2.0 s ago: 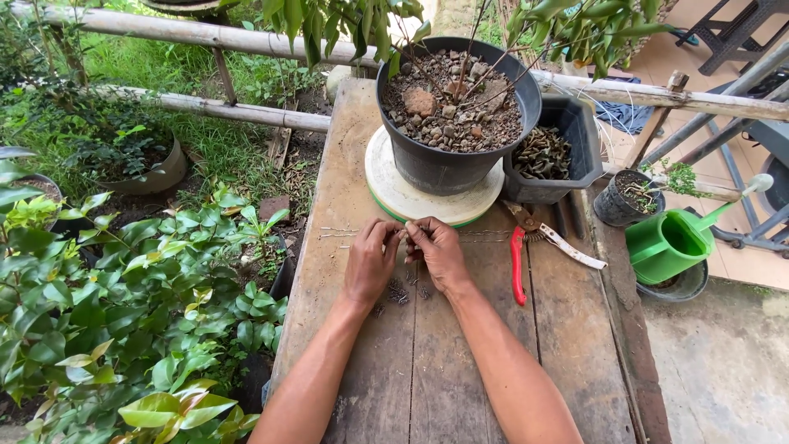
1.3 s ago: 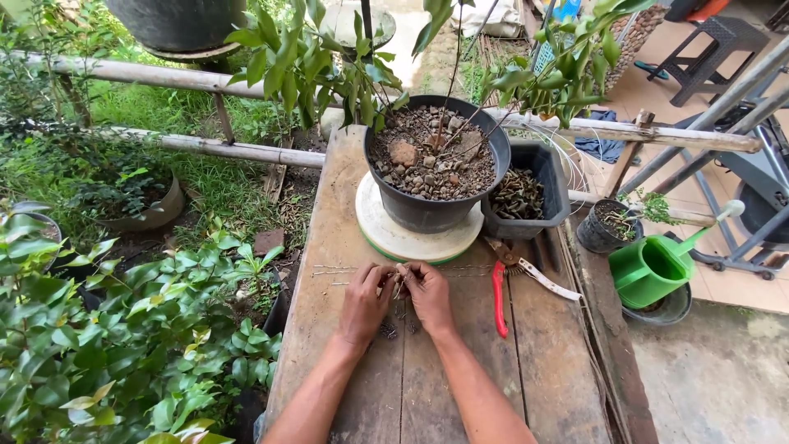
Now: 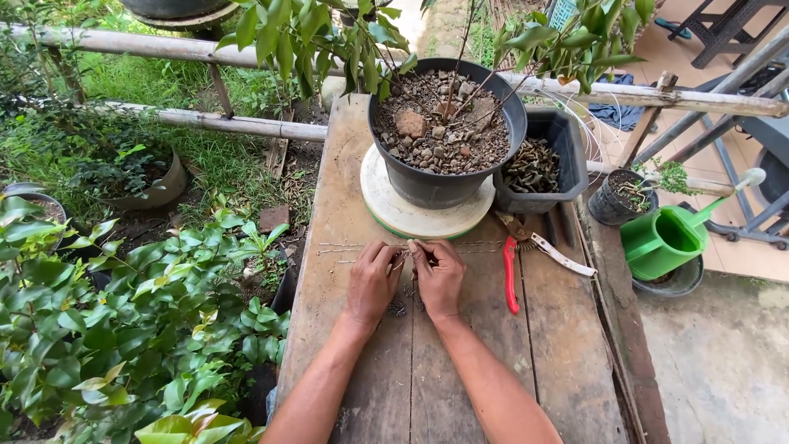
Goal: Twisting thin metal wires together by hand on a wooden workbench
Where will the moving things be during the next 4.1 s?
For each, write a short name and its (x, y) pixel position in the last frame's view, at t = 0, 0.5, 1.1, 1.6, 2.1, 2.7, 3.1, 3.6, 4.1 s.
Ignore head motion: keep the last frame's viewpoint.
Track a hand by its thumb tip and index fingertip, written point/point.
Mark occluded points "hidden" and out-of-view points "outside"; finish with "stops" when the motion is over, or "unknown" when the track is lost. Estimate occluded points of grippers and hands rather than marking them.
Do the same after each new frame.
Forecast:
thin kinked metal wire: (406, 253) (436, 241) (428, 242) (432, 241) (428, 244) (430, 245) (430, 243) (427, 242) (416, 241)
left hand: (403, 256)/(402, 253) (407, 253)/(404, 253) (412, 255)/(411, 249) (404, 250)/(403, 253) (403, 254)/(401, 256) (402, 252)/(400, 255) (400, 252)/(399, 255) (402, 253)/(401, 254) (386, 241)/(388, 250)
right hand: (414, 241)/(416, 244) (423, 236)/(416, 246) (424, 234)/(418, 239) (421, 236)/(413, 248) (406, 242)/(412, 260) (420, 235)/(414, 252) (427, 233)/(412, 244) (428, 231)/(418, 239) (425, 229)/(412, 245)

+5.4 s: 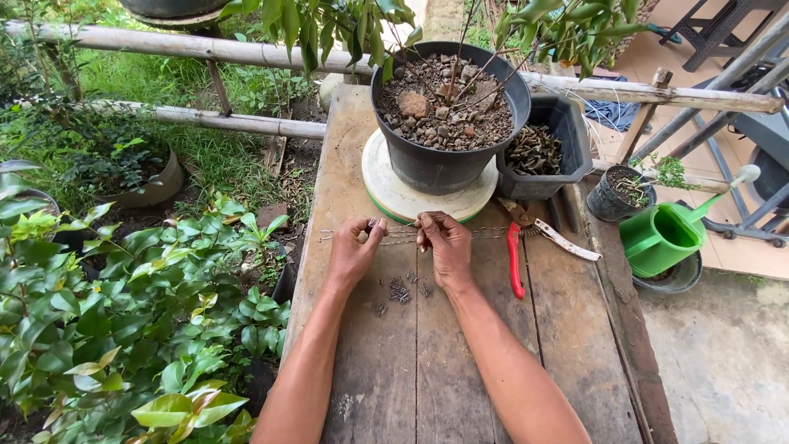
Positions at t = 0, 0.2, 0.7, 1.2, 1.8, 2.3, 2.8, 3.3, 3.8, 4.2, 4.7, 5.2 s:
thin kinked metal wire: (417, 223) (420, 222) (425, 220) (408, 225) (404, 228) (405, 231) (405, 229) (403, 230) (416, 222) (428, 215) (436, 214) (411, 235)
left hand: (385, 221)/(387, 235) (386, 222)/(386, 236) (384, 225)/(384, 237) (382, 219)/(393, 220) (399, 230)/(399, 220) (398, 232)/(396, 227) (399, 231)/(397, 225) (398, 232)/(398, 228) (399, 228)/(399, 221) (400, 226)/(399, 223) (398, 226)/(397, 224) (411, 240)/(408, 232)
right hand: (423, 215)/(419, 216) (430, 211)/(426, 211) (438, 210)/(430, 209) (414, 220)/(409, 224) (401, 228)/(400, 231) (405, 228)/(403, 235) (405, 227)/(401, 228) (406, 228)/(399, 236) (414, 219)/(402, 227) (414, 221)/(405, 231) (420, 218)/(404, 228) (412, 226)/(411, 239)

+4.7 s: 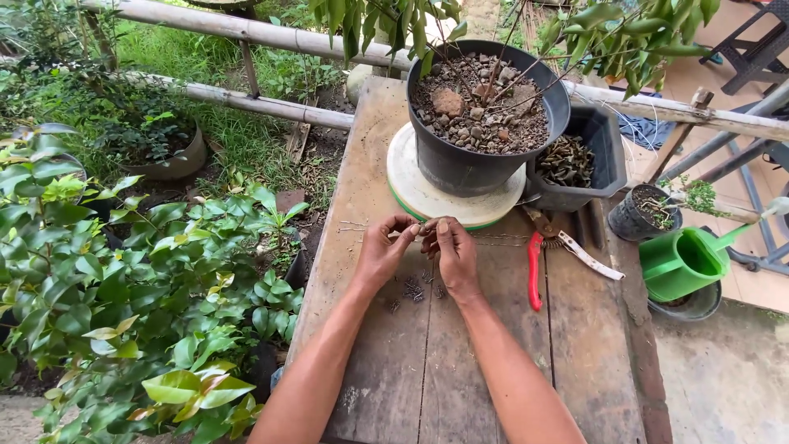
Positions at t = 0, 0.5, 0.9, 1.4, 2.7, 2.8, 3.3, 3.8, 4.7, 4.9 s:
thin kinked metal wire: (459, 216) (431, 235) (430, 244) (429, 242) (431, 242) (430, 242) (425, 238) (415, 240) (442, 231) (441, 232)
left hand: (419, 225)/(418, 223) (431, 240)/(428, 232) (428, 238)/(427, 232) stops
right hand: (443, 219)/(425, 228) (433, 226)/(430, 239) (427, 227)/(428, 238) (425, 227)/(423, 237) (435, 223)/(428, 229) (435, 222)/(426, 229) (430, 222)/(427, 235) (433, 223)/(436, 224) (442, 217)/(437, 224) (444, 213)/(434, 226)

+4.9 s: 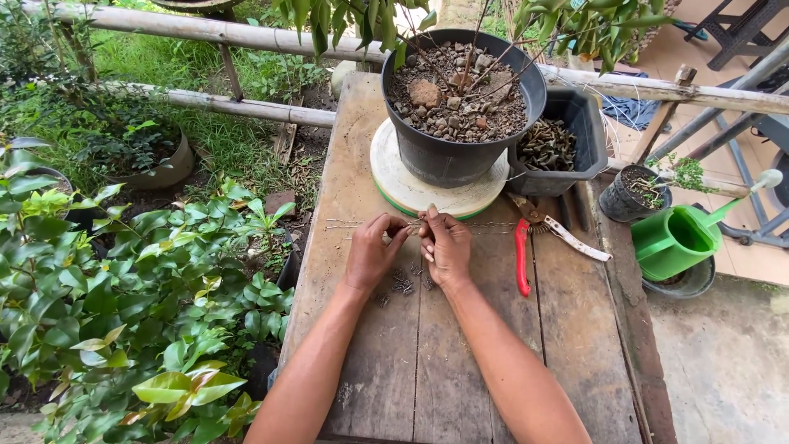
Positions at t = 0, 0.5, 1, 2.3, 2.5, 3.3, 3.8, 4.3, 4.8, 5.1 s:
thin kinked metal wire: (427, 223) (427, 223) (424, 223) (443, 200) (435, 215) (441, 205) (458, 205) (461, 194) (458, 198) (467, 202)
left hand: (410, 229)/(406, 228) (409, 227)/(404, 226) (405, 229)/(401, 228) (400, 219)/(398, 232) (394, 215)/(396, 226) (397, 215)/(398, 226) (394, 214)/(399, 210) (403, 219)/(406, 223) (399, 220)/(400, 224) (401, 220)/(407, 221)
right hand: (428, 205)/(420, 218) (433, 206)/(421, 216) (416, 215)/(421, 215) (408, 222)/(409, 221) (404, 224)/(407, 223) (398, 224)/(400, 218) (408, 219)/(407, 218) (410, 217)/(407, 220) (414, 217)/(410, 217) (417, 218)/(413, 218)

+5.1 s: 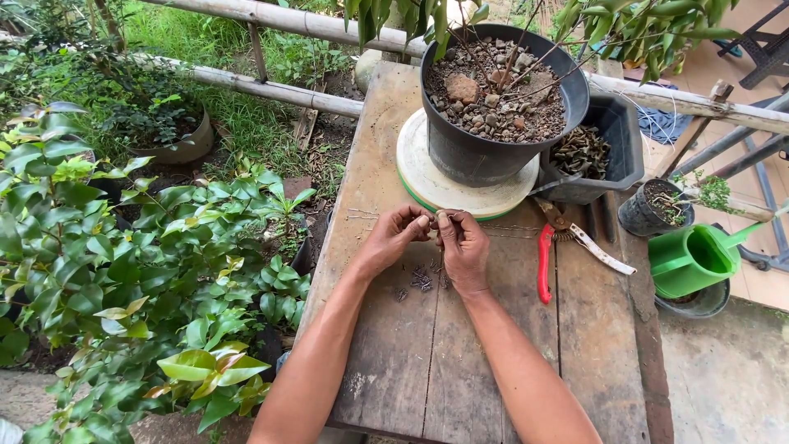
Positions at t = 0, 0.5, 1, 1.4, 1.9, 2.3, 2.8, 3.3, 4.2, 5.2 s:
thin kinked metal wire: (496, 203) (493, 207) (485, 193) (482, 195) (482, 193) (482, 226) (480, 240) (485, 235) (499, 231) (417, 268)

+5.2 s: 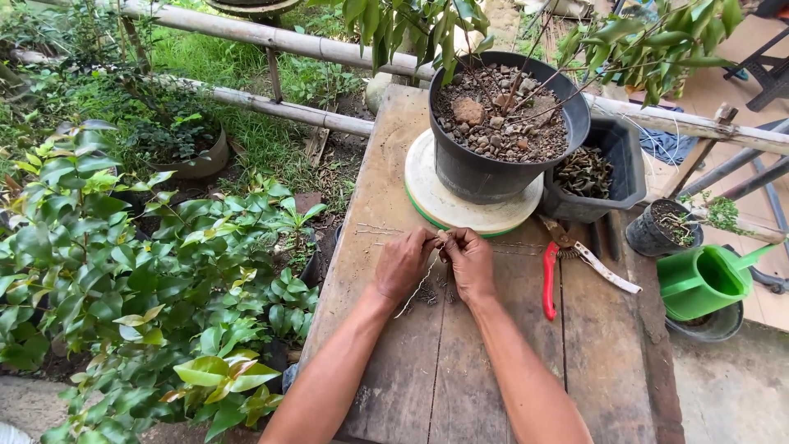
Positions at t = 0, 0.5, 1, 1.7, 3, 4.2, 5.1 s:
thin kinked metal wire: (422, 281) (425, 282) (406, 269) (518, 216) (492, 222) (454, 232) (447, 233)
left hand: (438, 242)/(432, 242) (439, 241)/(435, 237) (435, 235)/(432, 236) (437, 237)/(430, 238) (433, 225)/(438, 235) (447, 240)/(443, 249) (444, 237)/(443, 242)
right hand: (442, 233)/(444, 238) (441, 230)/(445, 229) (443, 229)/(450, 221) (456, 223)/(447, 236) (466, 222)/(458, 232) (456, 233)/(447, 241) (456, 234)/(451, 231)

